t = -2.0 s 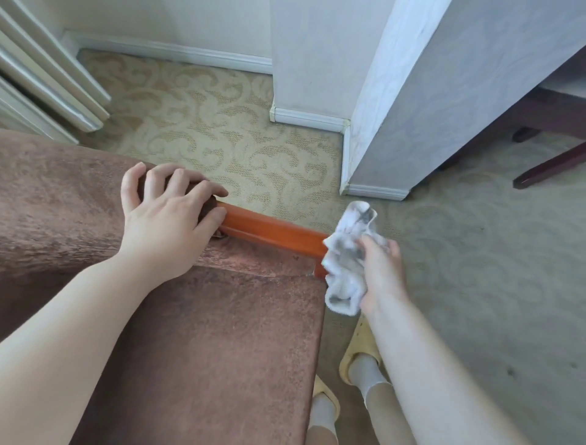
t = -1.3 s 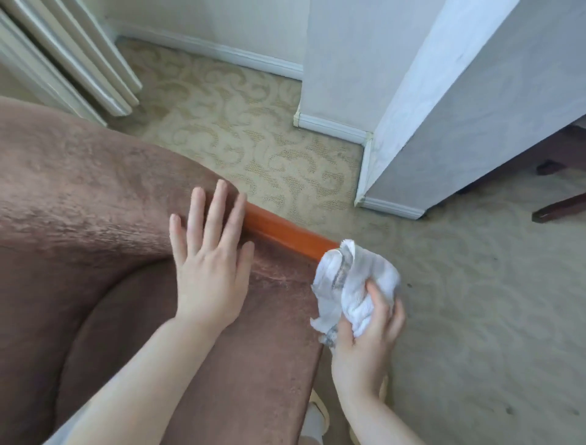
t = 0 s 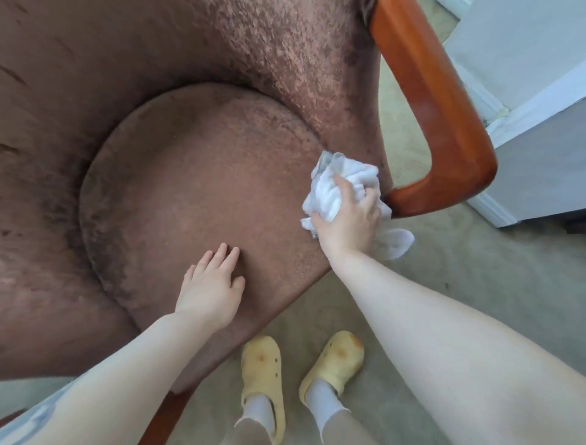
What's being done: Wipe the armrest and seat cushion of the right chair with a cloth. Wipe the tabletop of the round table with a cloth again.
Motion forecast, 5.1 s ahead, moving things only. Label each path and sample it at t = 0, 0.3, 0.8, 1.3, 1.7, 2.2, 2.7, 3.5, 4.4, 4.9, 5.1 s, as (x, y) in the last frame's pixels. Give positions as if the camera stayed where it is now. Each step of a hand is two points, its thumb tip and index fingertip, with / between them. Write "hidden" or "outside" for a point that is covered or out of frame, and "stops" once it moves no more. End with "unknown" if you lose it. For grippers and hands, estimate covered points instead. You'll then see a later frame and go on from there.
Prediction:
white cleaning cloth: (343, 191) (285, 224) (304, 193) (246, 248) (181, 350) (89, 435) outside outside outside outside outside
left hand: (238, 270)/(235, 240) (215, 280)/(209, 245) (171, 320)/(179, 276) (31, 390)/(63, 317) outside outside outside outside outside outside outside
right hand: (313, 213)/(333, 179) (310, 241)/(290, 219) (305, 229)/(299, 186) (227, 284)/(221, 242) (194, 390)/(178, 392) (86, 390)/(80, 333) outside outside outside outside outside

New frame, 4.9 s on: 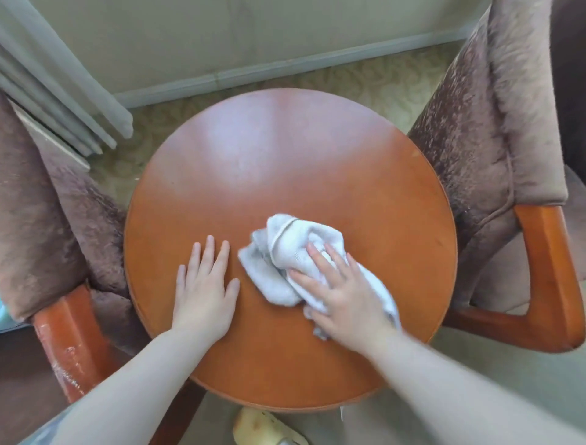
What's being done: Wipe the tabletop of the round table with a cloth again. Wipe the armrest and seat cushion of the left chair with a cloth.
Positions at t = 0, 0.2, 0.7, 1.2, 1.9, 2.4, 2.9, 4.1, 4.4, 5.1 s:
white cleaning cloth: (304, 259) (344, 189) (355, 141) (255, 127) (305, 225) (408, 252) (349, 198) (255, 138) (197, 264) (72, 348)
left hand: (234, 271)/(220, 235) (243, 249)/(221, 219) (251, 233)/(227, 205) (217, 235)/(185, 210) (205, 290)/(178, 266) (251, 291)/(228, 254) (251, 259)/(230, 225) (246, 290)/(233, 253) (146, 379)/(157, 324) outside
right hand: (310, 307)/(292, 271) (332, 221)/(338, 184) (324, 168)/(333, 135) (242, 163)/(232, 130) (318, 266)/(302, 233) (367, 290)/(386, 251) (327, 242)/(327, 204) (261, 176)/(241, 141) (217, 292)/(191, 264) (17, 404)/(10, 345)

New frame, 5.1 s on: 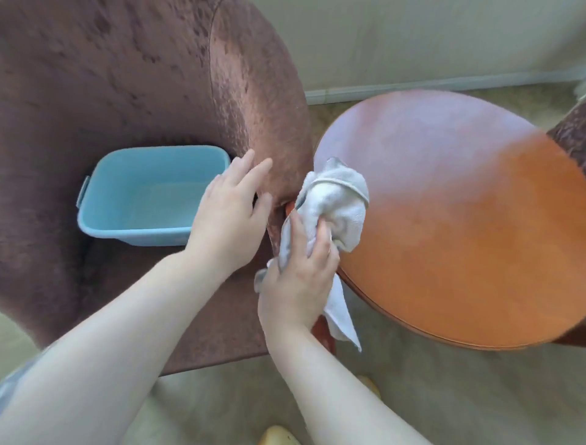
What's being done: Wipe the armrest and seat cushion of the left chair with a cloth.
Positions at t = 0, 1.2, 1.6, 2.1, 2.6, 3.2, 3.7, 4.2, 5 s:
white cleaning cloth: (325, 225) (317, 221) (334, 265) (303, 352) (266, 302) (268, 292) (243, 280) (188, 291) (103, 306)
left hand: (264, 192)/(268, 155) (297, 182)/(318, 159) (299, 185)/(320, 163) (299, 188)/(320, 165) (257, 251)/(277, 218) (190, 318)/(200, 295) (159, 322)/(161, 295) (50, 282)/(54, 243) outside
right hand: (275, 260)/(292, 211) (277, 250)/(294, 202) (309, 265)/(326, 250) (330, 368)/(326, 353) (243, 309)/(263, 290) (249, 294)/(274, 276) (201, 317)/(215, 293) (137, 336)/(155, 299) (72, 368)/(80, 342)

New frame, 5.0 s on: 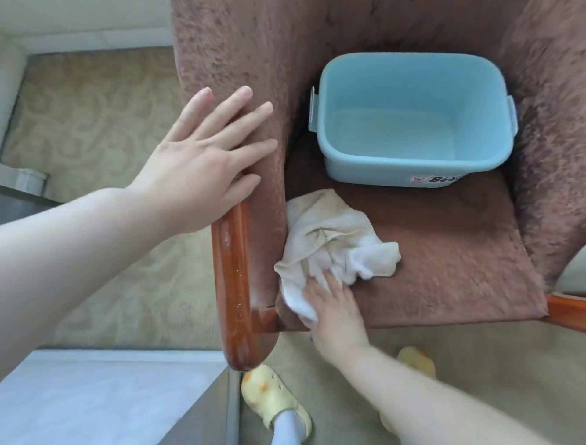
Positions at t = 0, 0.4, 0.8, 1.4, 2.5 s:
white cleaning cloth: (328, 248) (241, 180) (256, 198) (268, 293) (322, 155)
left hand: (258, 172)/(271, 138) (209, 161)/(249, 107) (225, 134)/(249, 102) (238, 169)/(260, 128) (224, 140)/(261, 126)
right hand: (310, 310)/(304, 283) (177, 204)/(200, 156) (185, 239)/(216, 183) (240, 371)/(252, 324) (385, 38)/(346, 26)

